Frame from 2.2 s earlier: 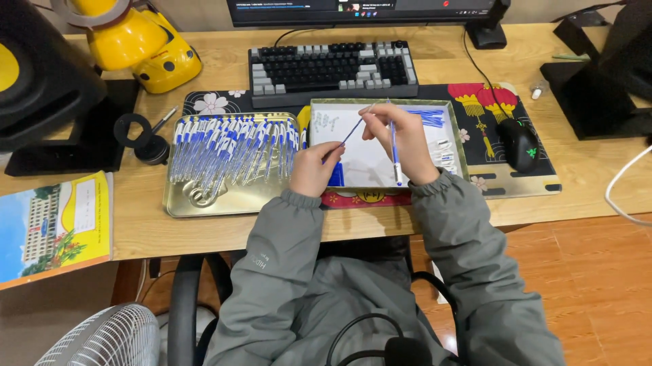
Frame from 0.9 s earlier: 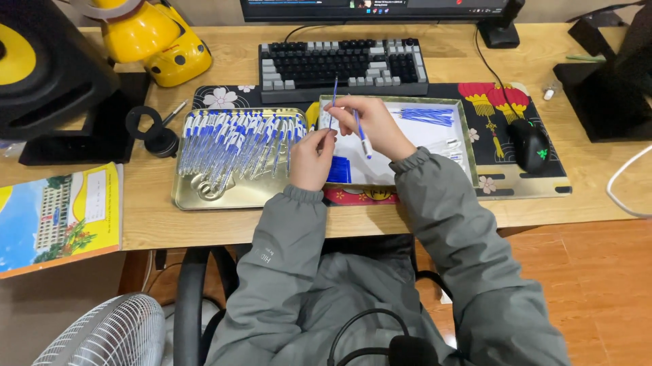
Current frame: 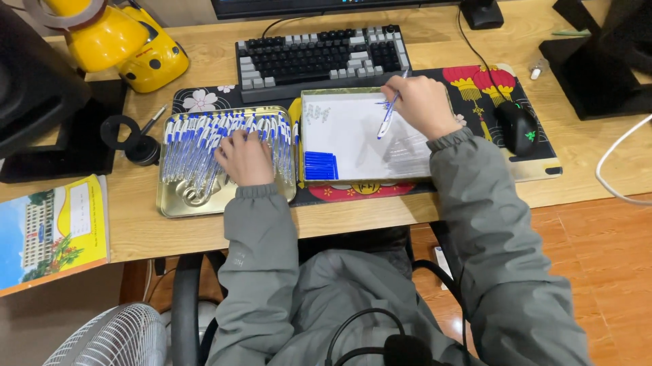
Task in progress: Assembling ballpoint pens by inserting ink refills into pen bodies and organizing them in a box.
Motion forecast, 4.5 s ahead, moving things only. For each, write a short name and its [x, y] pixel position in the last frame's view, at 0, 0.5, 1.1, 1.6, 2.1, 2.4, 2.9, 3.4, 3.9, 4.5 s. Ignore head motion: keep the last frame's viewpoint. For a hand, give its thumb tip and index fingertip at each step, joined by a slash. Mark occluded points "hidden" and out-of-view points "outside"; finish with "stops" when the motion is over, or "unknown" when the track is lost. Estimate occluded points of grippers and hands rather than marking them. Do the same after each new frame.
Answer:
blue and white ballpoint pen: [392, 105] [342, 147] [347, 155] [367, 175] [349, 185] [354, 182] [350, 180] [383, 185] [355, 159] [374, 163]
clear-barrel pen with white clip: hidden hidden [309, 160] [303, 151] [301, 155] [303, 155] [309, 159] [324, 157] [288, 164] [338, 123]
blue pen plunger: hidden hidden hidden [286, 146] [283, 152] [286, 153] [310, 155] [342, 157] [338, 167] [341, 169]
left hand: [264, 146]/[256, 139] [262, 145]/[256, 143] [314, 153]/[313, 135] [302, 152]/[290, 143] [298, 154]/[296, 140] [300, 155]/[300, 142] [319, 158]/[313, 146] [318, 157]/[326, 142] [290, 161]/[284, 154] [320, 158]/[323, 146]
right hand: [390, 93]/[389, 92] [322, 128]/[322, 128] [317, 134]/[313, 129] [333, 152]/[327, 140] [308, 164]/[310, 157] [311, 163]/[312, 158] [316, 157]/[310, 144] [354, 156]/[346, 150] [332, 160]/[331, 155] [330, 127]/[329, 124]

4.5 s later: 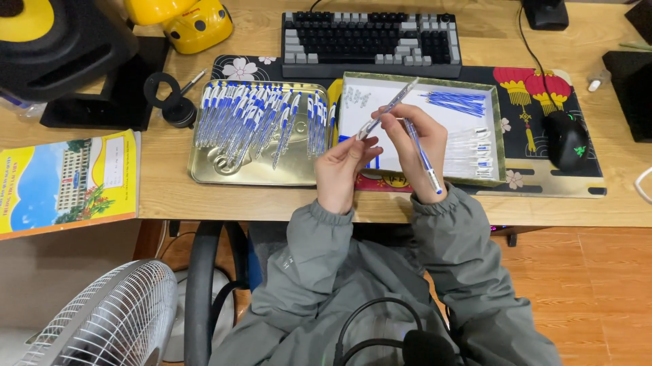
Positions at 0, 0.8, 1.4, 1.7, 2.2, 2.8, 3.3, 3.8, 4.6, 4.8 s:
blue and white ballpoint pen: [422, 155] [479, 157] [446, 132] [403, 83] [386, 80] [448, 110] [472, 107] [422, 127] [405, 180] [399, 181]
clear-barrel pen with white clip: [387, 109] [458, 141] hidden hidden hidden hidden hidden hidden hidden hidden
blue ink refill: [385, 111] [370, 108] [380, 112] [343, 98] [338, 94] [439, 100] hidden hidden hidden hidden
clear-barrel pen with white clip: hidden hidden hidden hidden hidden hidden hidden [369, 128] [338, 143] [339, 145]
blue pen plunger: hidden hidden hidden hidden hidden hidden hidden [403, 105] [310, 144] [312, 147]
left hand: [360, 142]/[364, 131] [349, 139]/[356, 133] [353, 139]/[358, 132] [328, 135]/[334, 128] [322, 132]/[333, 129] [290, 133]/[291, 128] [290, 138]/[283, 123] [342, 151]/[352, 132] [330, 148]/[325, 132] [332, 151]/[327, 135]
right hand: [382, 111]/[380, 108] [467, 144]/[465, 141] [406, 102]/[398, 94] [378, 69]/[377, 83] [354, 60]/[355, 78] [455, 97]/[452, 103] [470, 96]/[471, 100] [389, 111]/[386, 102] [360, 157]/[359, 147] [355, 158]/[355, 150]

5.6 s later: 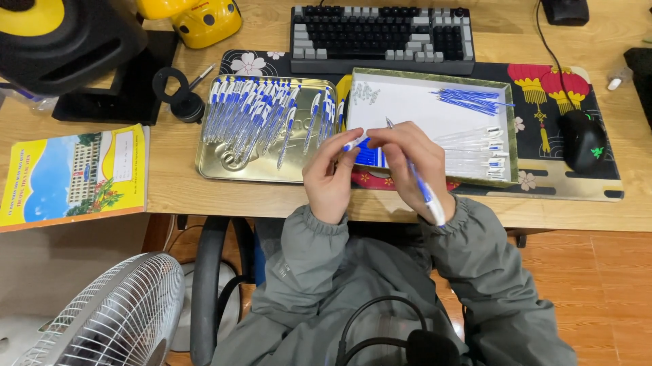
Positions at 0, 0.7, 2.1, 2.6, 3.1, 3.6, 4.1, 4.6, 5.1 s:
blue and white ballpoint pen: [418, 178] [387, 163] [497, 150] [509, 134] [487, 107] [468, 92] [369, 85] [421, 125] [475, 110]
clear-barrel pen with white clip: [356, 143] [324, 137] [471, 135] hidden hidden hidden hidden hidden hidden
blue pen plunger: [343, 143] [359, 142] hidden hidden hidden hidden hidden hidden hidden
blue ink refill: hidden hidden [390, 128] [391, 127] [394, 125] [369, 112] [343, 111] [373, 105] [456, 95]
left hand: [358, 147]/[355, 133] [322, 139]/[325, 126] [380, 153]/[383, 136] [382, 154]/[384, 138] [382, 154]/[384, 138] [357, 145]/[360, 130] [340, 136]/[341, 123] [362, 139]/[365, 123] [311, 136]/[305, 126]
right hand: [378, 147]/[366, 135] [359, 141]/[357, 138] [486, 136]/[485, 141] [492, 118]/[497, 107] [490, 90]/[485, 94] [415, 71]/[412, 88] [357, 95]/[360, 105] [372, 108]/[365, 109] [475, 100]/[467, 95]

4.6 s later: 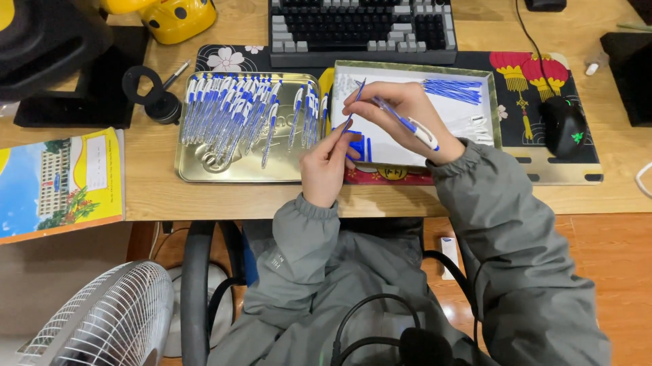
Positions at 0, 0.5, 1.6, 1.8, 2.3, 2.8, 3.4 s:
blue and white ballpoint pen: [405, 122] [457, 102] [432, 178] [412, 186] [413, 185] [411, 186] [389, 203]
blue ink refill: [356, 102] [438, 87] hidden hidden hidden hidden hidden
clear-barrel pen with white clip: [295, 116] [298, 114] [336, 153] [325, 157] [342, 148] [363, 148] [351, 155]
left hand: [346, 137]/[349, 121] [294, 135]/[287, 124] [342, 152]/[330, 132] [318, 142]/[326, 119] [325, 146]/[322, 136] [339, 152]/[337, 143] [355, 154]/[355, 148]
right hand: [354, 106]/[348, 107] [457, 92]/[449, 88] [400, 141]/[363, 128] [381, 153]/[368, 135] [362, 162]/[365, 155] [363, 155]/[362, 152] [353, 164]/[353, 161]

